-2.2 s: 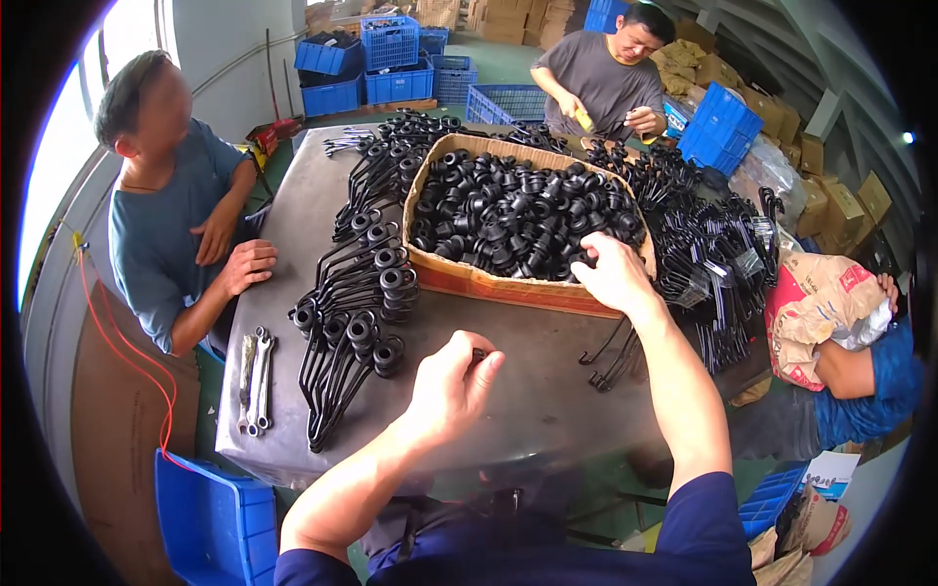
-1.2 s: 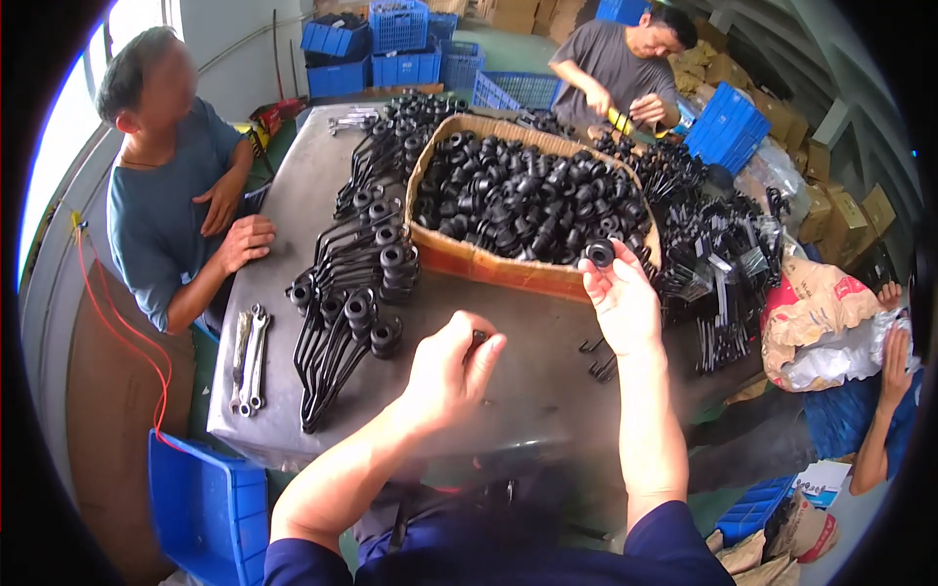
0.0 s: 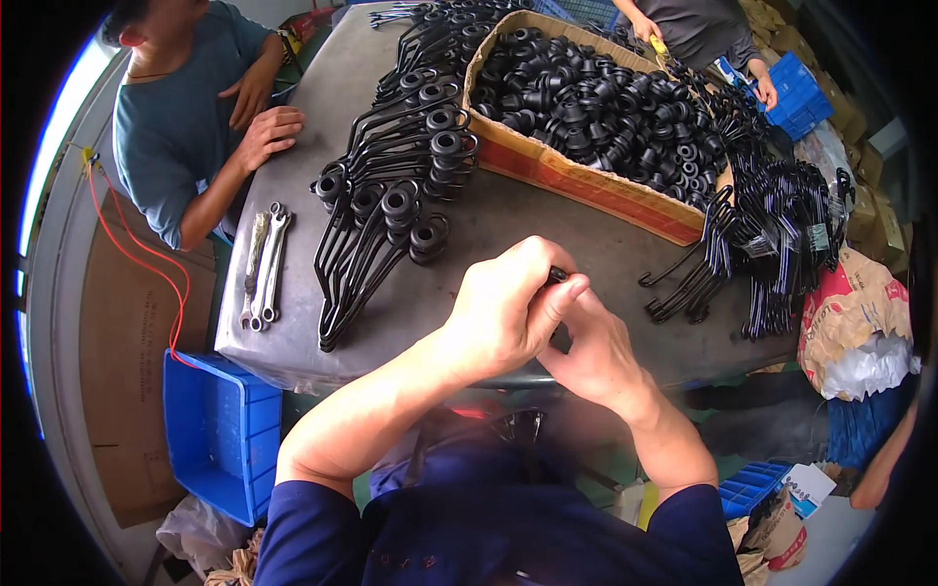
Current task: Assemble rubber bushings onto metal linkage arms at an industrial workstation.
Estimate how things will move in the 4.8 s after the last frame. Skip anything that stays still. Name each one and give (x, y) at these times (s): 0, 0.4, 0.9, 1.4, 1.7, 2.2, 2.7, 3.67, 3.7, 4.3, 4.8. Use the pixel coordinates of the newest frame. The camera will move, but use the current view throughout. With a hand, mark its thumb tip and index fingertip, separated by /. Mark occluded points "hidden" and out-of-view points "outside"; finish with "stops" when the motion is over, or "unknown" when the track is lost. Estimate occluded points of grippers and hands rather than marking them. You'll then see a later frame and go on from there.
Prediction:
black bent wire linkage arm: (557, 278) (558, 282) (554, 281) (545, 273) (541, 276) (543, 278) (505, 256) (525, 359) (526, 358) (528, 353) (481, 361)
black rubber bushing: (560, 337) (555, 339) (555, 336) hidden hidden hidden hidden (482, 304) (484, 303) (480, 305) (456, 290)
black rubber bushing: hidden hidden hidden hidden hidden hidden (643, 230) (551, 317) (549, 317) (555, 316) (523, 321)
left hand: (581, 289)/(566, 278) (583, 290)/(568, 279) (581, 282)/(566, 268) (573, 279)/(560, 269) (572, 279)/(560, 271) (571, 278)/(556, 270) (514, 221)/(513, 208) (535, 388)/(535, 372) (536, 388)/(536, 373) (544, 381)/(541, 362) (477, 391)/(472, 380)
right hand: (548, 334)/(550, 305) (537, 336)/(541, 311) (531, 337)/(542, 318) (628, 250)/(638, 223) (540, 226)/(544, 212) (601, 160)/(614, 170) (665, 229)/(655, 221) (552, 333)/(558, 305) (550, 332)/(555, 304) (649, 243)/(643, 226) (601, 256)/(591, 252)

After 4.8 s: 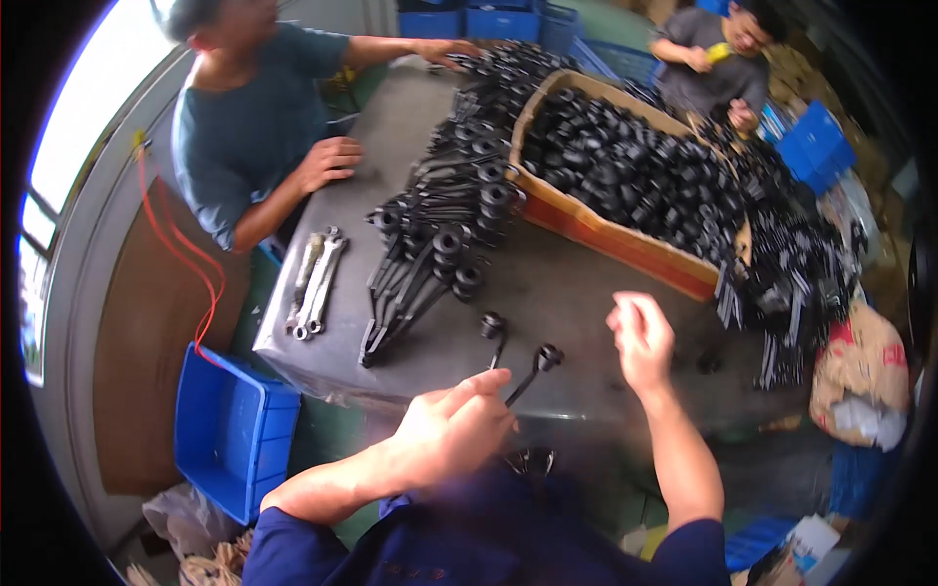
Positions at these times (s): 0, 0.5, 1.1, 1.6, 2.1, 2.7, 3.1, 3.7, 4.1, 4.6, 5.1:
black bent wire linkage arm: (507, 390) (481, 375) (394, 291) (406, 296) hidden hidden hidden hidden hidden hidden hidden
black rubber bushing: (492, 325) (507, 301) (406, 221) (415, 222) hidden hidden hidden hidden hidden hidden hidden
black rubber bushing: (548, 357) (547, 357) (459, 259) (474, 260) stops
black bent wire linkage arm: hidden hidden hidden (730, 315) (581, 343) (564, 325) (567, 324) (569, 320) (569, 323) (565, 318) (563, 341)
black rubber bushing: hidden hidden hidden hidden hidden (631, 197) (645, 203) (577, 375) (582, 376) hidden hidden
left hand: (501, 416)/(499, 404) (468, 402)/(452, 357) (393, 334)/(356, 281) (387, 337)/(348, 291) (590, 322)/(594, 288) (594, 332)/(581, 326) (589, 326)/(578, 326) (596, 323)/(585, 325) (597, 328)/(586, 326) (593, 320)/(580, 323) (590, 340)/(580, 336)
right hand: (622, 307)/(614, 303) (635, 363)/(630, 359) (674, 351)/(677, 345) (731, 331)/(740, 320) (593, 388)/(605, 375) (635, 207)/(628, 178) (639, 219)/(647, 192) (561, 380)/(565, 354) (568, 370)/(569, 333) (544, 300)/(546, 288) (666, 185)/(672, 157)

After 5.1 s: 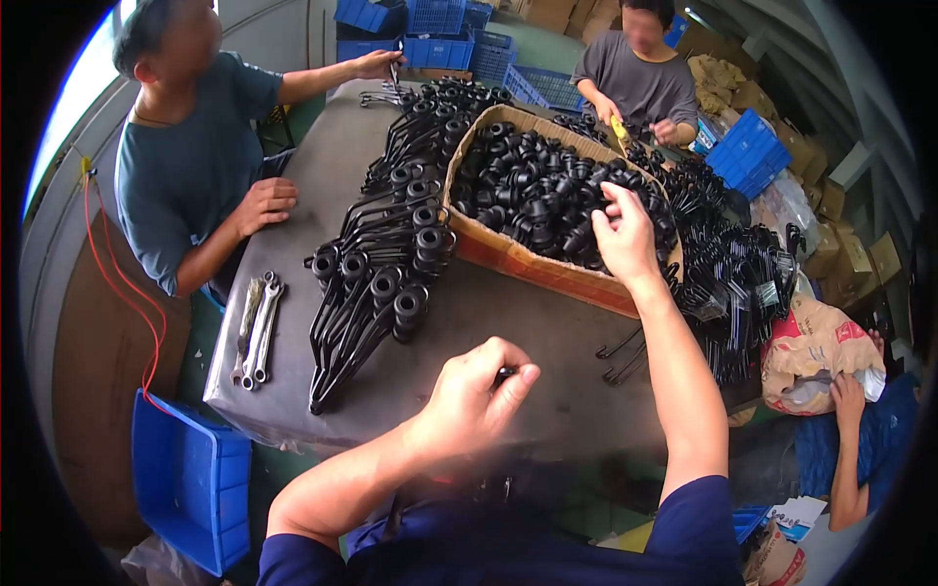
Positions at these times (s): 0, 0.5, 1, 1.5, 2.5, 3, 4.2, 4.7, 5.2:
black bent wire linkage arm: (504, 375) (496, 365) (497, 329) (499, 426) (495, 429) (412, 432) (354, 339) stops
black rubber bushing: hidden hidden (521, 352) (457, 387) (451, 394) (432, 375) (319, 255) stops
black rubber bushing: hidden (573, 191) (611, 331) (524, 396) (507, 406) (475, 421) (411, 303) stops
left hand: (530, 371)/(520, 368) (523, 363)/(511, 368) (492, 301)/(492, 301) (498, 446)/(492, 438) (497, 444)/(490, 438) (409, 470)/(399, 457) (464, 426)/(468, 392) (542, 496)/(562, 462) (527, 437)/(540, 399)
right hand: (595, 212)/(600, 185) (582, 188)/(585, 179) (607, 341)/(618, 319) (523, 410)/(528, 382) (497, 330)/(496, 329) (578, 378)/(574, 377) (615, 344)/(586, 343) (650, 346)/(657, 336) (673, 342)/(682, 332)

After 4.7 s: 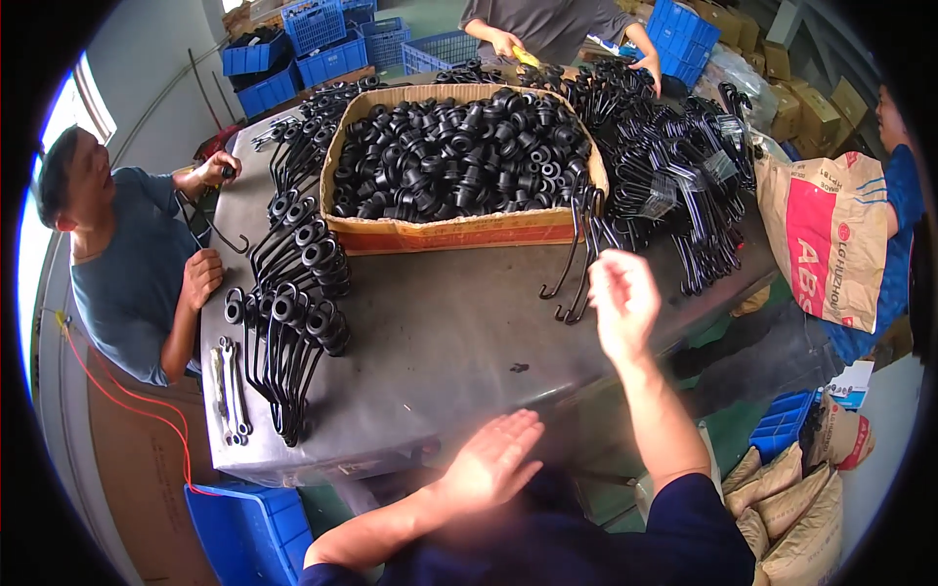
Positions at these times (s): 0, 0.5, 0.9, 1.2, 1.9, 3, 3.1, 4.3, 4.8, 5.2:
black bent wire linkage arm: hidden (623, 228) (426, 356) (394, 340) (400, 324) (395, 343) (398, 338) (382, 364) (378, 365) (407, 420)
black rubber bushing: hidden hidden hidden hidden (463, 348) hidden hidden hidden hidden (359, 386)
black rubber bushing: hidden hidden hidden hidden hidden hidden hidden (552, 123) (474, 303) (443, 384)
left hand: (534, 464)/(538, 425) (482, 411)/(472, 370) (421, 322)/(428, 312) (415, 332)/(405, 335) (421, 321)/(407, 320) (420, 340)/(408, 339) (415, 338)/(407, 338) (405, 351)/(401, 354) (373, 362)/(351, 339) (417, 432)/(398, 427)
right hand: (596, 270)/(600, 258) (622, 257)/(629, 242) (463, 378)/(452, 355) (444, 201)/(440, 178) (470, 365)/(454, 325) (440, 285)/(441, 266) (423, 297)/(429, 283) (548, 141)/(555, 111) (472, 326)/(470, 289) (445, 400)/(443, 369)

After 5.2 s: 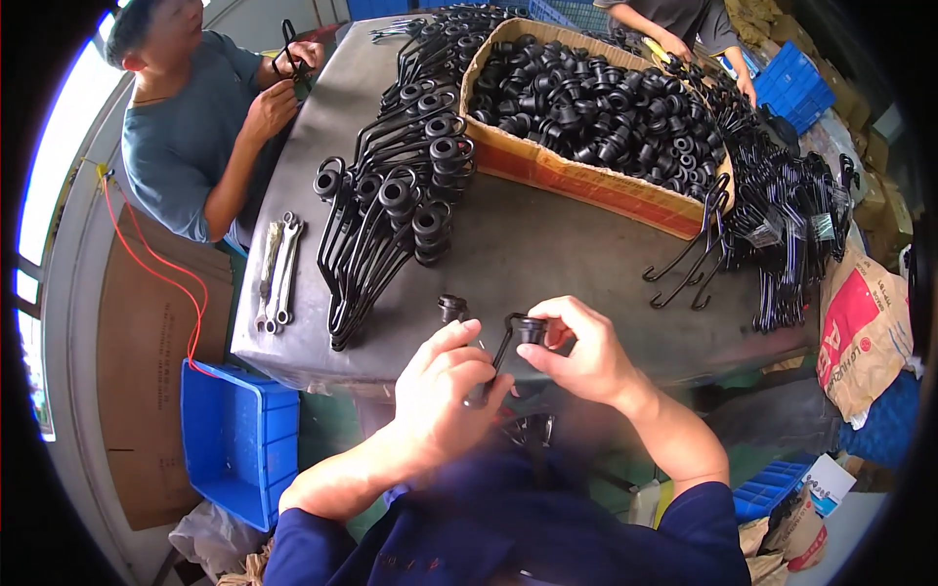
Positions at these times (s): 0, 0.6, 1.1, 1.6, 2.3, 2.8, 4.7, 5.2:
black bent wire linkage arm: (495, 359) (502, 355) (482, 367) (414, 321) (358, 254) hidden hidden hidden
black rubber bushing: (453, 308) (451, 310) (437, 311) (417, 226) (327, 185) hidden hidden hidden
black rubber bushing: (532, 331) (522, 320) (505, 324) (506, 234) (426, 218) hidden hidden hidden
bundle of linkage arms with bushings: (375, 245) (375, 245) (375, 245) (375, 245) (373, 227) (375, 239) (441, 263) (475, 248)
left hand: (496, 375)/(489, 365) (513, 373)/(501, 370) (486, 392)/(472, 383) (418, 358)/(391, 336) (372, 308)/(344, 249) (388, 310)/(373, 261) (462, 329)/(456, 310) (494, 363)/(482, 309)
right hand: (528, 349)/(537, 316) (568, 278)/(576, 251) (558, 249)/(557, 250) (604, 302)/(607, 303) (591, 309)/(594, 309) (588, 313)/(592, 312) (468, 343)/(455, 312) (534, 348)/(520, 300)

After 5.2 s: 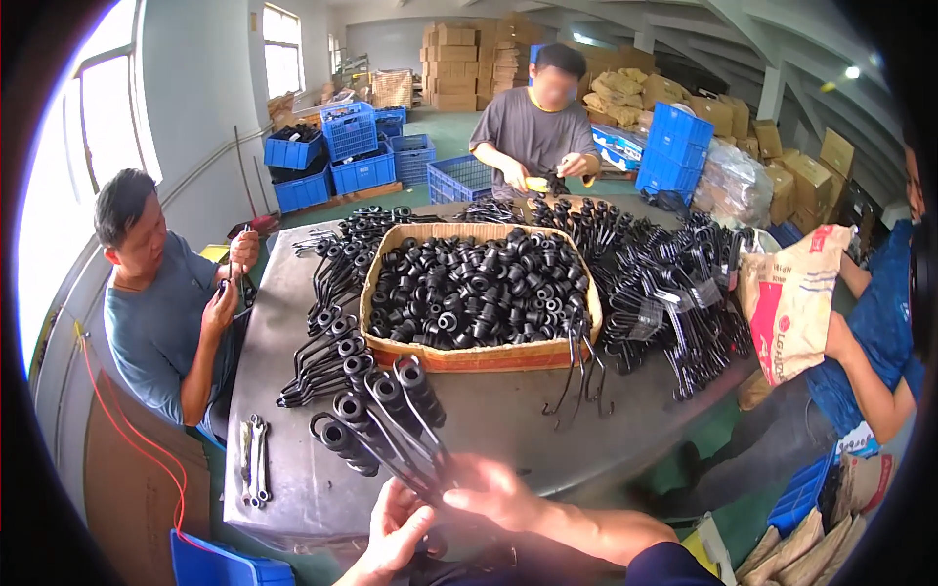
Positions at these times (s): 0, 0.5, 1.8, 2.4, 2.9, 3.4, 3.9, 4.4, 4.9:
bundle of linkage arms with bushings: (388, 432) (507, 203) (489, 218) (497, 219) (500, 217) (491, 209) stops
black bent wire linkage arm: hidden hidden hidden hidden hidden hidden (586, 374) (558, 385) (404, 435)
left hand: (428, 510)/(410, 473) (395, 495)/(381, 467) (389, 494)/(383, 475) (388, 497)/(383, 480) (389, 492)/(385, 477) (389, 490)/(386, 473) (397, 490)/(388, 469) (433, 472)/(412, 438) (420, 433)/(406, 424)
right hand: (448, 493)/(432, 462) (548, 227)/(537, 225) (508, 209)/(505, 217) (530, 219)/(527, 221) (539, 239)/(538, 238) (550, 215)/(546, 207) (614, 368)/(617, 351) (552, 424)/(558, 414) (475, 327)/(465, 303)

